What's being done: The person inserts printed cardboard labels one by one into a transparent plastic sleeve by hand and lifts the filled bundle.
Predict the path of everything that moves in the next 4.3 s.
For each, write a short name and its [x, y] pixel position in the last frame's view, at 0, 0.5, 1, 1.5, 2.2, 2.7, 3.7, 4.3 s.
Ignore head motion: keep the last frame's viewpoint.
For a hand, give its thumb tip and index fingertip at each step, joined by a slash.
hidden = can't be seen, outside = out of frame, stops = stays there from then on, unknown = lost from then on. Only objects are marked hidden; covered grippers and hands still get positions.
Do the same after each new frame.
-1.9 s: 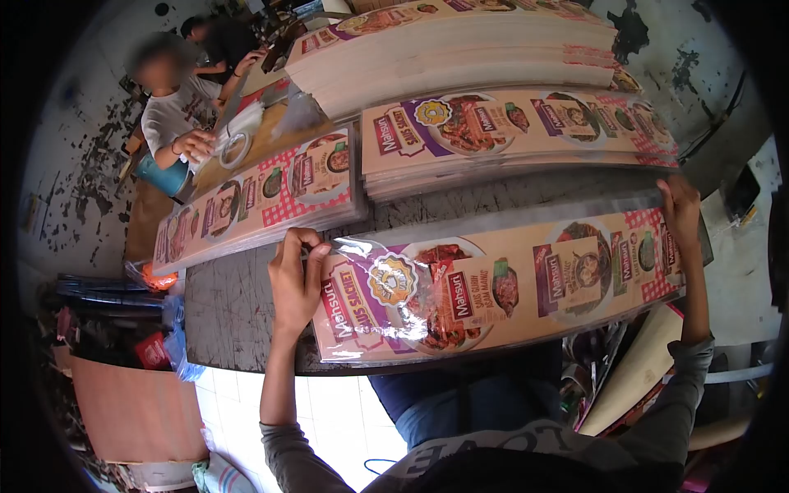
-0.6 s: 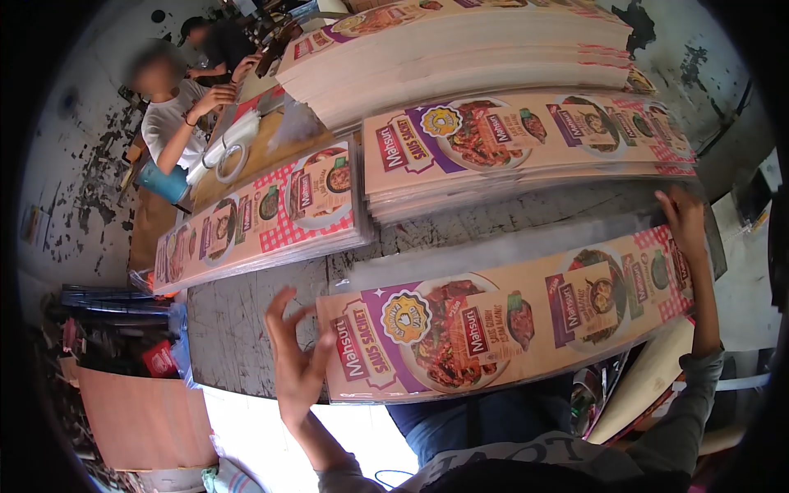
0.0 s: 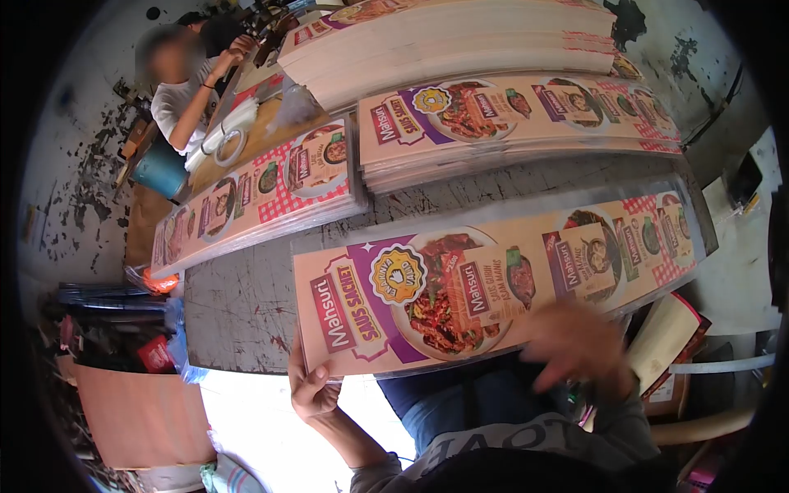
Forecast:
printed label in clear plastic sleeve: [524, 279] [526, 279] [531, 266] [543, 246] [526, 257] [544, 282] [539, 252] [524, 127]
left hand: [324, 369]/[308, 307] [313, 362]/[307, 312] [321, 352]/[301, 307] [317, 338]/[294, 303] [278, 313]/[256, 297] [308, 344]/[300, 356] [315, 255]/[315, 258] [260, 197]/[200, 189]
right hand: [527, 380]/[523, 348] [484, 387]/[466, 332] [698, 283]/[658, 238] [719, 210]/[713, 191] [718, 184]/[718, 185] [668, 245]/[698, 244] [638, 174]/[658, 159] [626, 68]/[642, 72]

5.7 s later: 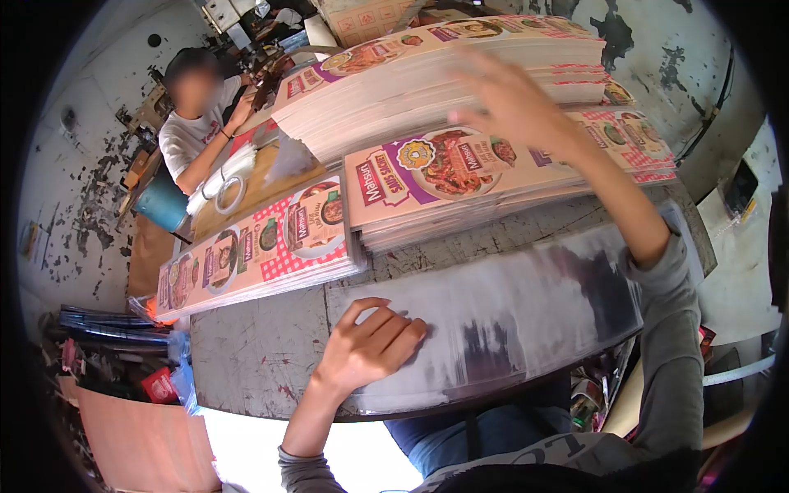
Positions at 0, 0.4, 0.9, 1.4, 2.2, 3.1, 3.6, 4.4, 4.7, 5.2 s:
printed cardboard sauce label: [422, 38] [424, 39] [453, 62] [473, 113] [109, 148] [396, 234] [496, 215] [498, 219] [498, 217] [502, 211]
clear plastic sleeve: [524, 318] [524, 318] [524, 318] [524, 318] [515, 332] [515, 339] [505, 332] stops
left hand: [413, 327]/[411, 328] [399, 324]/[394, 311] [416, 316]/[411, 282] [416, 311]/[413, 285] [414, 321]/[418, 315] [397, 301]/[371, 311] [343, 302]/[324, 299] [308, 308]/[285, 281] [305, 306]/[286, 275] [298, 283]/[278, 259]
right hand: [457, 112]/[449, 68] [461, 56]/[460, 32] [498, 111]/[487, 92] [519, 140]/[531, 78] [186, 154]/[239, 66] [454, 219]/[470, 172] [549, 212]/[557, 170] [545, 215]/[554, 175] [547, 207]/[555, 171] [551, 200]/[563, 166]

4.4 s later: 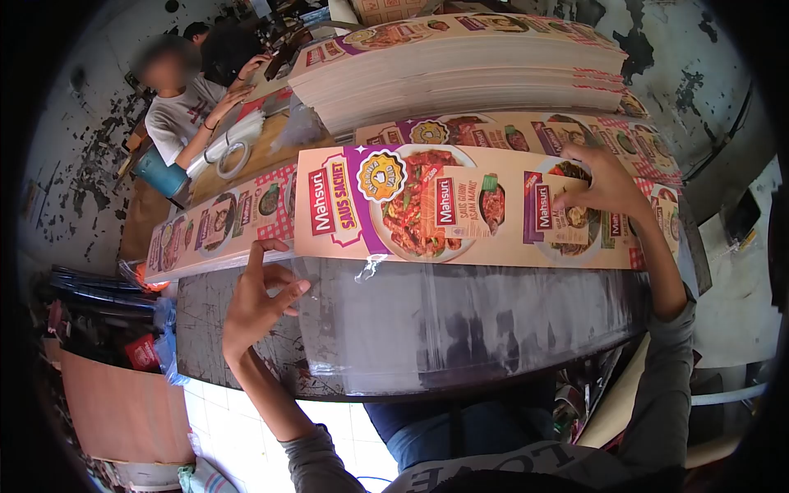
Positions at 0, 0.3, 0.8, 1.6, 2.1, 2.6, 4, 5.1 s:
printed cardboard sauce label: [505, 207] [506, 205] [510, 200] [510, 225] [510, 285] [517, 297] [516, 311] [518, 321]
clear plastic sleeve: [499, 320] [502, 318] [503, 316] [504, 321] [512, 312] [515, 319] stops
left hand: [303, 278]/[281, 247] [299, 276]/[283, 242] [295, 251]/[276, 225] [290, 249]/[275, 229] [294, 266]/[287, 246] [396, 350]/[367, 277] [373, 346]/[347, 286] [380, 323]/[350, 294]
right hand: [553, 210]/[565, 172] [555, 202]/[566, 168] [560, 195]/[574, 164] [556, 214]/[566, 184] [556, 263]/[573, 220] [615, 317]/[627, 233] [614, 271]/[643, 235] [617, 267]/[647, 243]

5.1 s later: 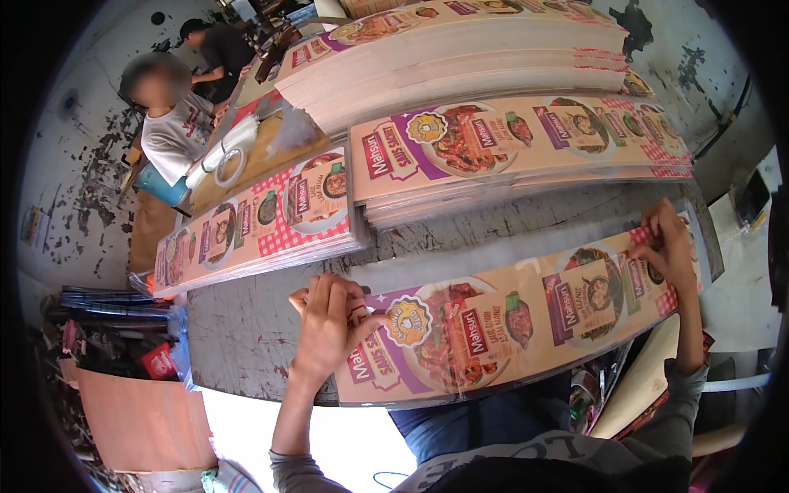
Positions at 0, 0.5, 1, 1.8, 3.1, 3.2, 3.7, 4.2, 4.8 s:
printed cardboard sauce label: [528, 318] [528, 324] [529, 327] [525, 324] [525, 331] [525, 331] [528, 141] [531, 125] [531, 125]
clear plastic sleeve: [528, 319] [528, 324] [529, 327] [525, 324] [525, 331] [525, 331] [528, 141] [531, 125] [531, 125]
left hand: [388, 326]/[356, 299] [366, 322]/[349, 315] [362, 317]/[349, 316] [348, 316]/[325, 313] [335, 313]/[324, 312] [335, 314]/[326, 314] [331, 145]/[318, 122] [391, 242]/[373, 200] [383, 242]/[378, 209]
right hand: [628, 256]/[659, 231] [629, 260]/[662, 239] [631, 260]/[659, 238] [659, 230]/[672, 222] [656, 229]/[674, 224] [656, 232]/[673, 226] [643, 109]/[642, 83] [617, 162]/[617, 119] [615, 492]/outside

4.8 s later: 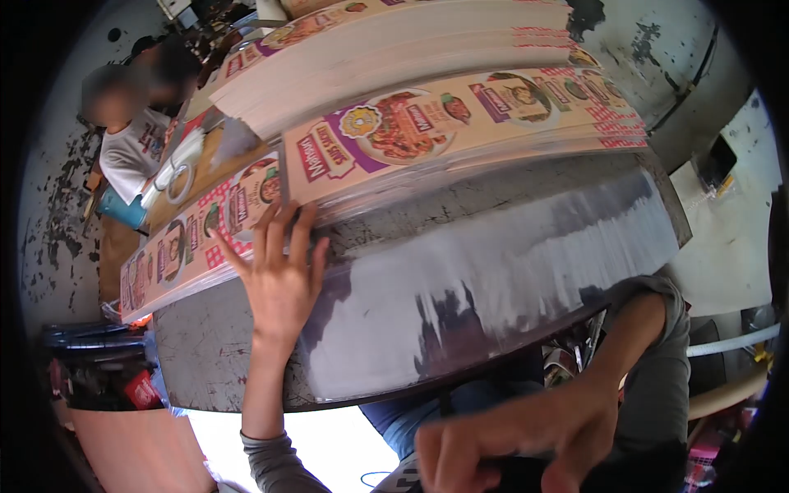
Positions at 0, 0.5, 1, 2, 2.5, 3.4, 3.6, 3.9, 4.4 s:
printed cardboard sauce label: [370, 5] [370, 5] [370, 5] [370, 5] [372, 8] [401, 91] [393, 89] [250, 102] [158, 228]
clear plastic sleeve: [493, 281] [493, 281] [493, 281] [493, 281] [493, 281] [479, 295] [483, 296] [480, 300] [479, 308]
left hand: [319, 242]/[310, 209] [313, 244]/[307, 208] [320, 247]/[306, 211] [377, 289]/[358, 247] [407, 313]/[388, 260] [391, 291]/[382, 267] [386, 292]/[386, 281] [393, 296]/[397, 282] [400, 314]/[399, 311]
right hand: outside outside outside [384, 294]/[364, 238] [429, 17]/outside [448, 118]/[452, 46] [453, 92]/[470, 35] [327, 88]/[353, 7] [209, 212]/[237, 128]

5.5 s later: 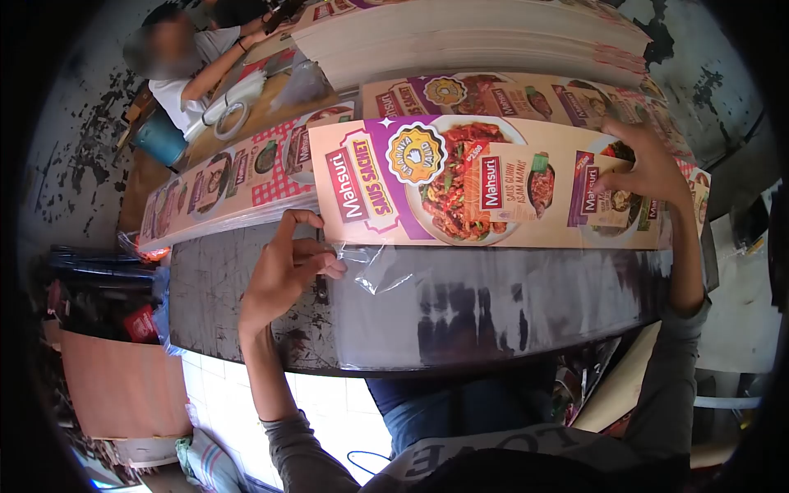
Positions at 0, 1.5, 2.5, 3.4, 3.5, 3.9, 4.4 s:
clear plastic sleeve: [530, 299] [541, 290] [537, 290] [540, 285] [538, 283] [549, 285] [541, 287]
left hand: [328, 253]/[318, 233] [324, 256]/[312, 242] [324, 257]/[303, 245] stops
right hand: [600, 189]/[600, 137] [600, 194]/[609, 147] [607, 193]/[618, 147] [604, 195]/[614, 143] [604, 196]/[613, 142] [603, 188]/[608, 140] [605, 190]/[615, 144]

